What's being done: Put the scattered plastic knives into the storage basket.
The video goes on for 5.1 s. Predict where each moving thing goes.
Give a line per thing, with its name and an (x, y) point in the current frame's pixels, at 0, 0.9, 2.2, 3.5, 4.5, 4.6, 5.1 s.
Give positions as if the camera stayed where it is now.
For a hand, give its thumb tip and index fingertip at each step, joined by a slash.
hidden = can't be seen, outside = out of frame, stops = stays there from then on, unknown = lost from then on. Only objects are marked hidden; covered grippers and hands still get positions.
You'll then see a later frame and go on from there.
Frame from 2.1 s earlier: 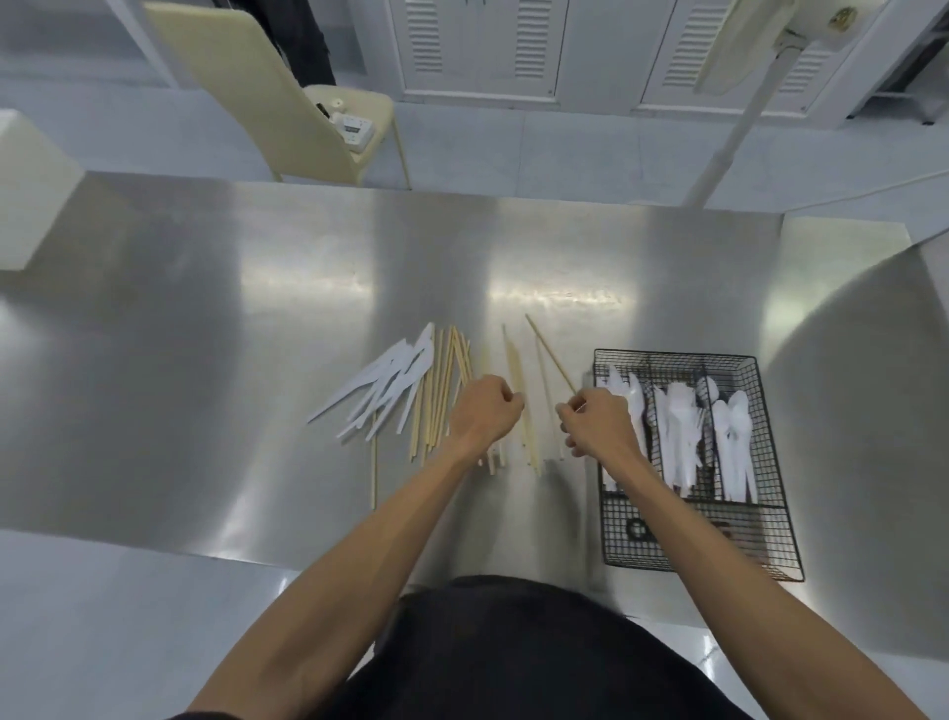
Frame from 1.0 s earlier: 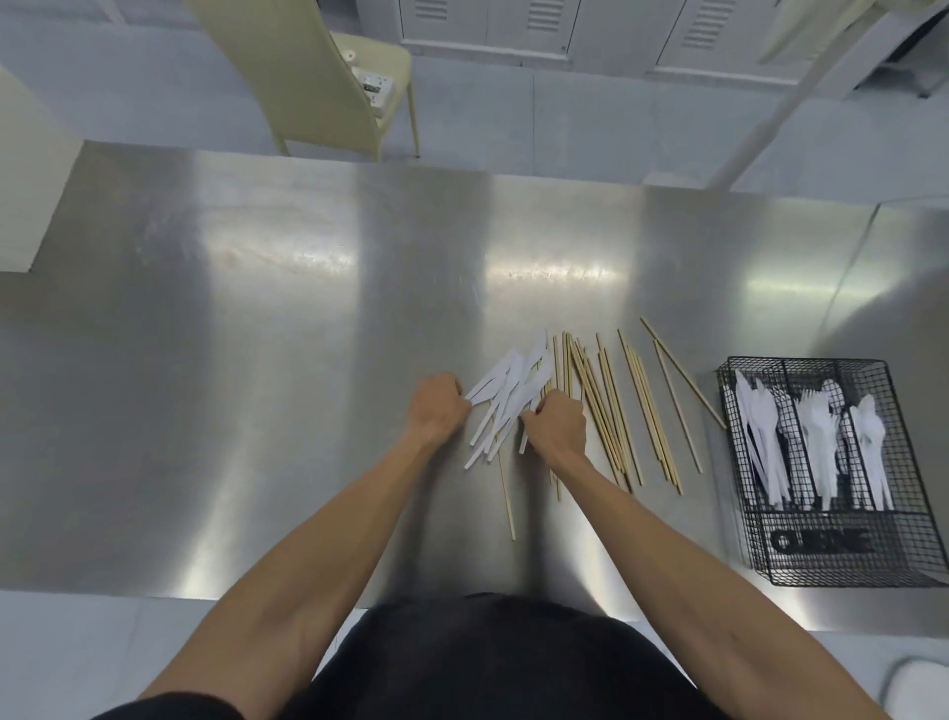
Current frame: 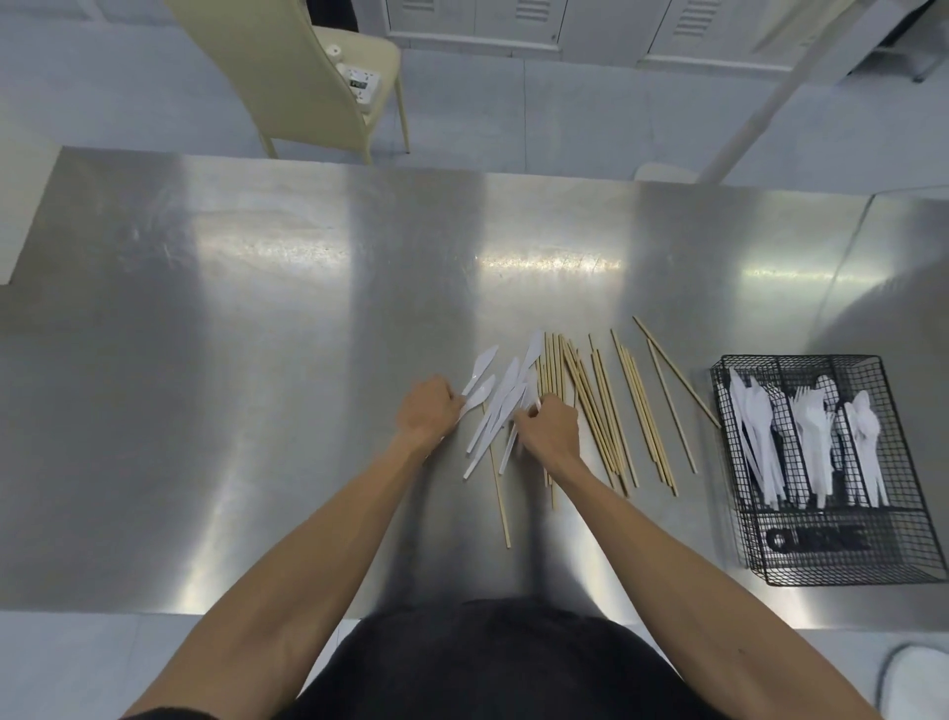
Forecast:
bunch of white plastic knives: (469, 383) (443, 374) (465, 391) (464, 397) (488, 389) (492, 390) (498, 391)
bunch of white plastic knives: (522, 401) (530, 404) (535, 393) (515, 403) (535, 361) (526, 360) (523, 351)
left hand: (456, 398)/(447, 407) (429, 404)/(431, 395) (455, 400)/(447, 404) (459, 415)/(455, 423) (509, 426)/(489, 425) stops
right hand: (520, 411)/(529, 417) (530, 422)/(532, 426) (535, 403)/(539, 411) (504, 426)/(510, 436) (529, 372)/(533, 382) (517, 374)/(527, 381) (518, 372)/(524, 373)

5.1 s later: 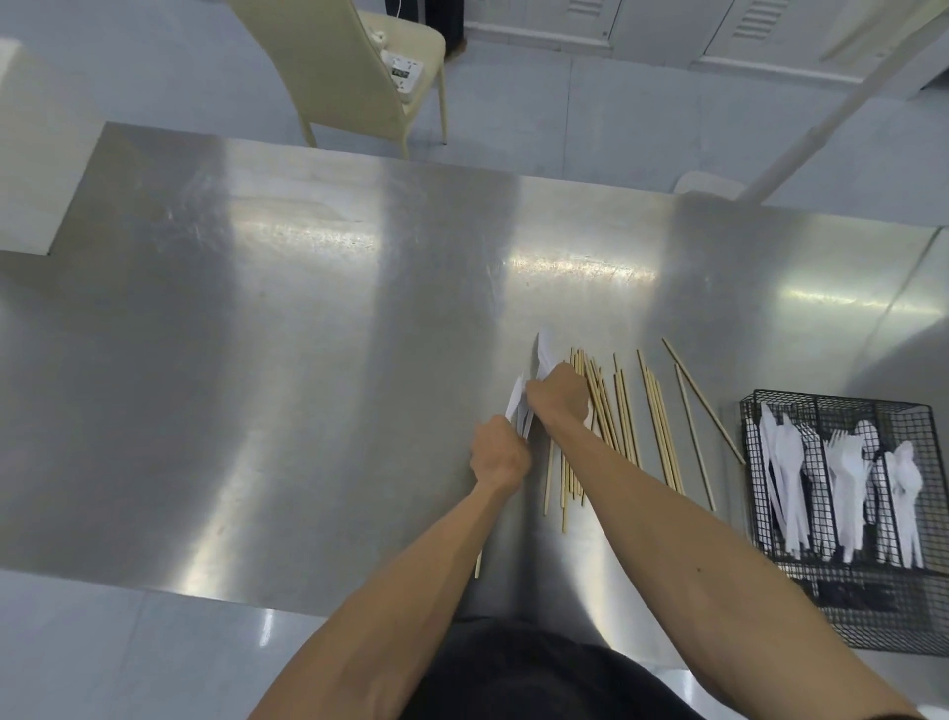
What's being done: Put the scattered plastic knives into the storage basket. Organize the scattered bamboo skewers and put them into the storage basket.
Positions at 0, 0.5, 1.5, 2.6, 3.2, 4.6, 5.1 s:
bunch of white plastic knives: (515, 405) (507, 397) (703, 446) (785, 444) (789, 462) (783, 469) (783, 469)
bunch of white plastic knives: (544, 365) (565, 364) (782, 439) (789, 467) stops
small bunch of bamboo skewers: (479, 561) (479, 561) (479, 561) (479, 561) (479, 561) (479, 561) (489, 468)
left hand: (517, 440)/(505, 439) (518, 420)/(507, 429) (697, 464)/(701, 493) (800, 465)/(798, 487) (802, 488)/(799, 496) (535, 469)/(535, 469) (474, 482)/(463, 482)
right hand: (537, 386)/(544, 388) (554, 364)/(554, 387) (777, 451)/(776, 467) (823, 505)/(822, 518) (860, 499)/(842, 492) (722, 416)/(719, 405) (708, 425)/(710, 416)

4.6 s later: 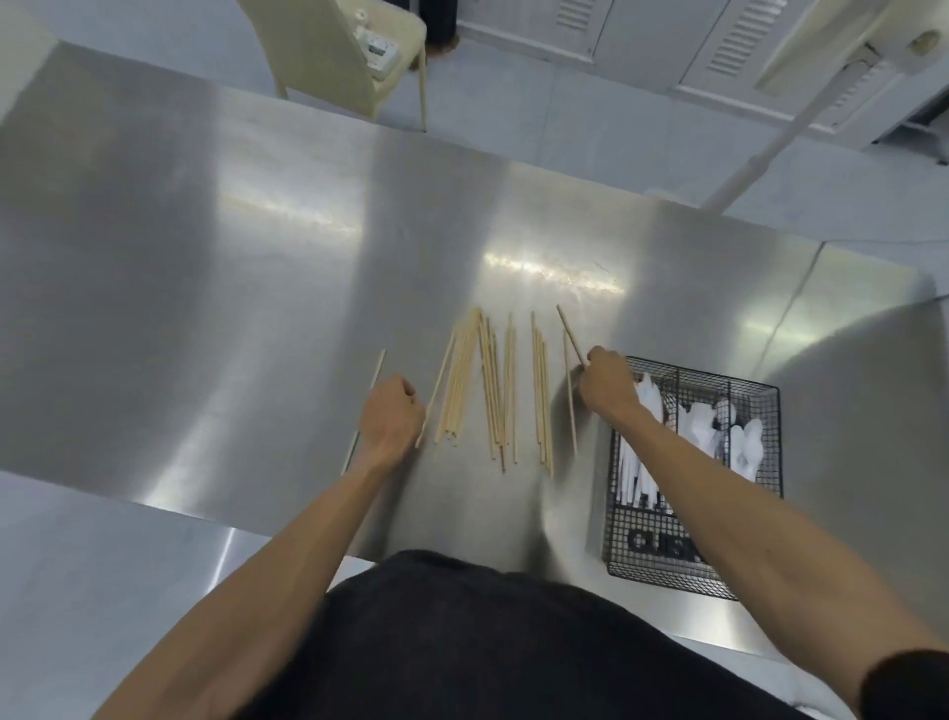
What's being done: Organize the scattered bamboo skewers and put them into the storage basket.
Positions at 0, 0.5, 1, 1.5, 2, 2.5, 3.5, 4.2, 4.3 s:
small bunch of bamboo skewers: (365, 411) (373, 396) (413, 362) (439, 365) (440, 357) (449, 369) (476, 353) (576, 423) (580, 429)
small bunch of bamboo skewers: (580, 353) (577, 367) (582, 374) (558, 381) (574, 377) (559, 402) (589, 414) (653, 498) (652, 512)
left hand: (409, 398)/(410, 400) (356, 410)/(349, 411) (413, 372)/(408, 378) (436, 379)/(432, 384) (432, 357)/(433, 364) (451, 375)/(446, 384) (476, 359)/(487, 364) (592, 442)/(600, 446) (600, 449)/(607, 453)
right hand: (593, 376)/(595, 367) (584, 385)/(588, 379) (560, 386)/(571, 390) (554, 391)/(559, 396) (563, 381)/(558, 393) (542, 407)/(549, 415) (588, 403)/(573, 399) (687, 516)/(677, 520) (693, 532)/(686, 538)

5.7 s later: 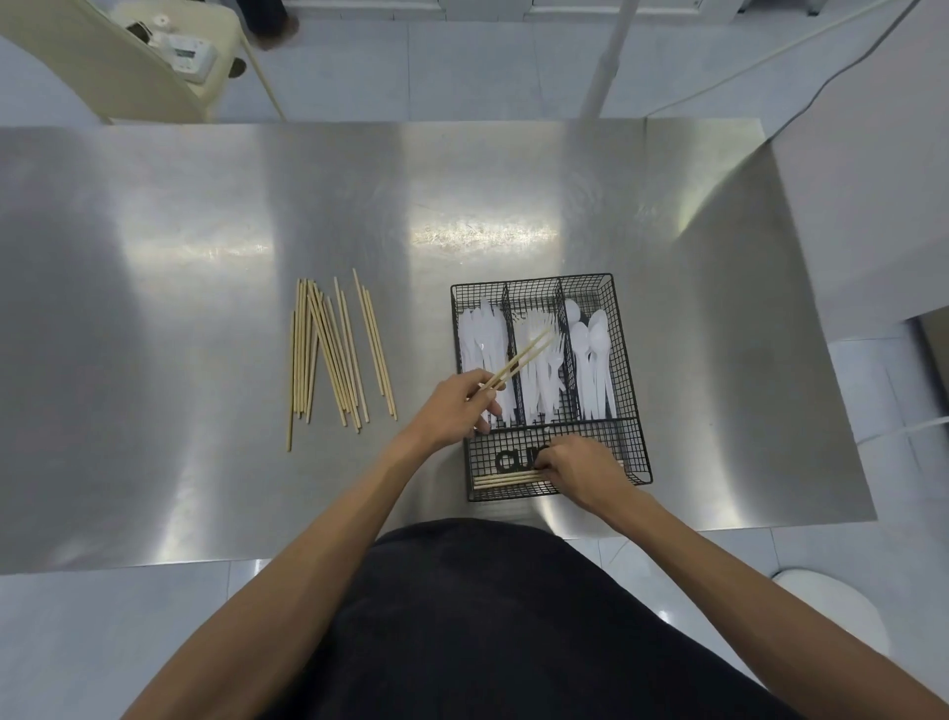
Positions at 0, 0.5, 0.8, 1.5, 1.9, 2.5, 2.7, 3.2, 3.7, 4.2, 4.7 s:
small bunch of bamboo skewers: (501, 374) (551, 426) (568, 444) (562, 458) (507, 442) stops
small bunch of bamboo skewers: (531, 477) (504, 448) stops
bunch of bamboo skewers: (292, 379) (292, 379) (292, 379) (292, 379) (292, 379) (292, 379) (288, 375) (305, 374) (273, 328) (302, 337) (270, 328)
bunch of bamboo skewers: (377, 346) (377, 346) (377, 346) (377, 346) (377, 346) (377, 346) (378, 346) (380, 355) (398, 329) (377, 352) (389, 332)
left hand: (490, 390)/(500, 393) (532, 429)/(529, 440) (547, 447)/(545, 458) (510, 461)/(521, 452) (506, 450)/(508, 449) (299, 375)/(303, 377) (274, 363)/(275, 374) (297, 364)/(299, 375) (260, 323)/(266, 332) (308, 340)/(307, 350) (270, 333)/(276, 336)
right hand: (537, 468)/(536, 463) (611, 429)/(608, 404) (606, 451)/(606, 439) (608, 448)/(597, 448) (582, 432)/(583, 432) (383, 353)/(391, 347) (368, 348)/(382, 344) (371, 352)/(377, 364) (390, 338)/(392, 341) (369, 362)/(376, 368) (376, 325)/(374, 333)

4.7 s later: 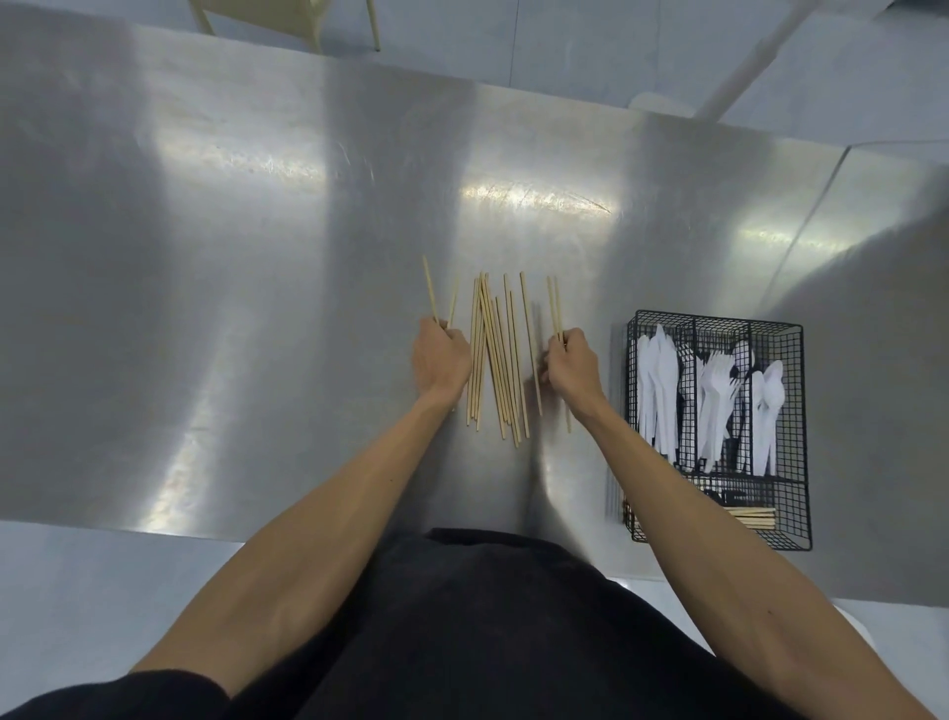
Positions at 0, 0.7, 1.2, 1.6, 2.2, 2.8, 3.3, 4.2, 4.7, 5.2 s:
bunch of bamboo skewers: (442, 324) (466, 335) (452, 333) (450, 332) (463, 327) (465, 337) (545, 381) (671, 435) (699, 455) (715, 473)
bunch of bamboo skewers: (560, 347) (531, 338) (526, 338) (546, 345) (526, 353) (569, 354) (651, 421) (700, 519) (703, 518) (713, 522)
left hand: (444, 330)/(446, 332) (474, 346)/(470, 353) (462, 338)/(457, 352) (450, 331)/(453, 341) (479, 340)/(469, 346) (475, 341)/(470, 355) (537, 394)/(546, 396) (653, 446)/(660, 439) (681, 465)/(687, 459) (695, 477)/(702, 472)
right hand: (557, 341)/(549, 348) (527, 352)/(527, 359) (521, 343)/(523, 356) (543, 350)/(543, 358) (518, 366)/(523, 372) (566, 362)/(552, 368) (642, 428)/(626, 416) (718, 521)/(710, 520) (714, 524)/(707, 522) (708, 528)/(707, 531)

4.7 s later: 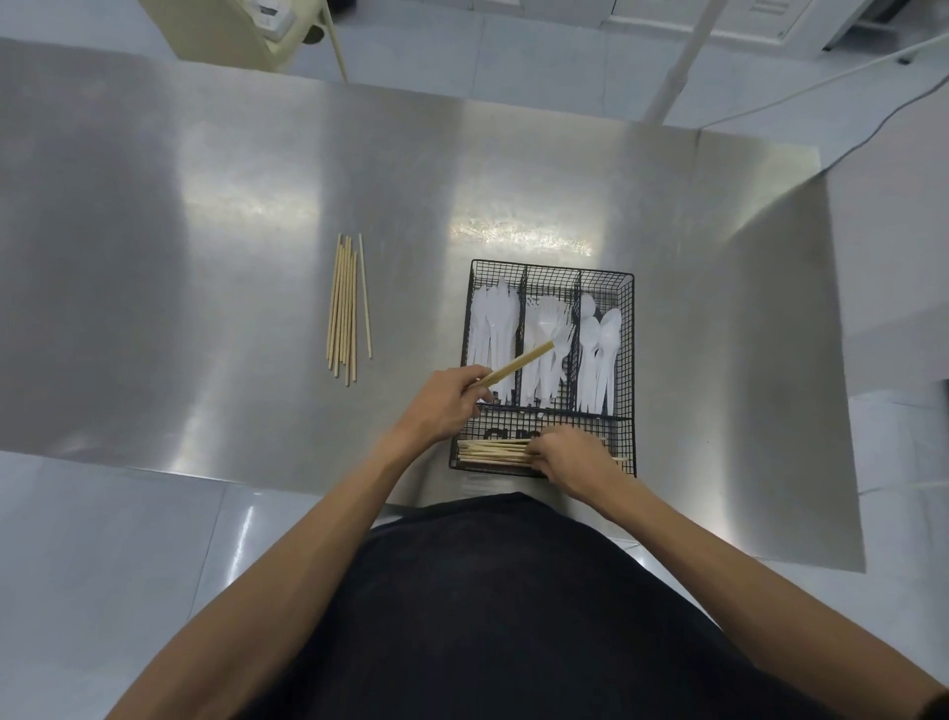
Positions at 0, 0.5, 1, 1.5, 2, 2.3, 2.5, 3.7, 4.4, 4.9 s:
bunch of bamboo skewers: (497, 374) (517, 395) (533, 422) (563, 438) (551, 441) (549, 439) (546, 439) (535, 416) stops
bunch of bamboo skewers: (526, 451) (530, 452) (558, 451) stops
bamboo skewer: hidden hidden hidden hidden hidden hidden (333, 300) (333, 300) (339, 297) (313, 287)
left hand: (483, 385)/(495, 383) (502, 400)/(514, 399) (519, 420)/(519, 424) (546, 433)/(539, 443) (500, 437)/(509, 442) (496, 435)/(502, 438) (495, 434)/(504, 432) (305, 319)/(294, 328) (344, 303)/(333, 306) (320, 298)/(314, 307)
right hand: (534, 455)/(534, 457) (521, 455)/(527, 462) (610, 447)/(615, 437) (610, 441)/(611, 447) (610, 455)/(610, 458) (612, 459)/(606, 454) (607, 455)/(604, 453) (369, 324)/(376, 328) (360, 301)/(368, 310) (366, 298)/(373, 300)

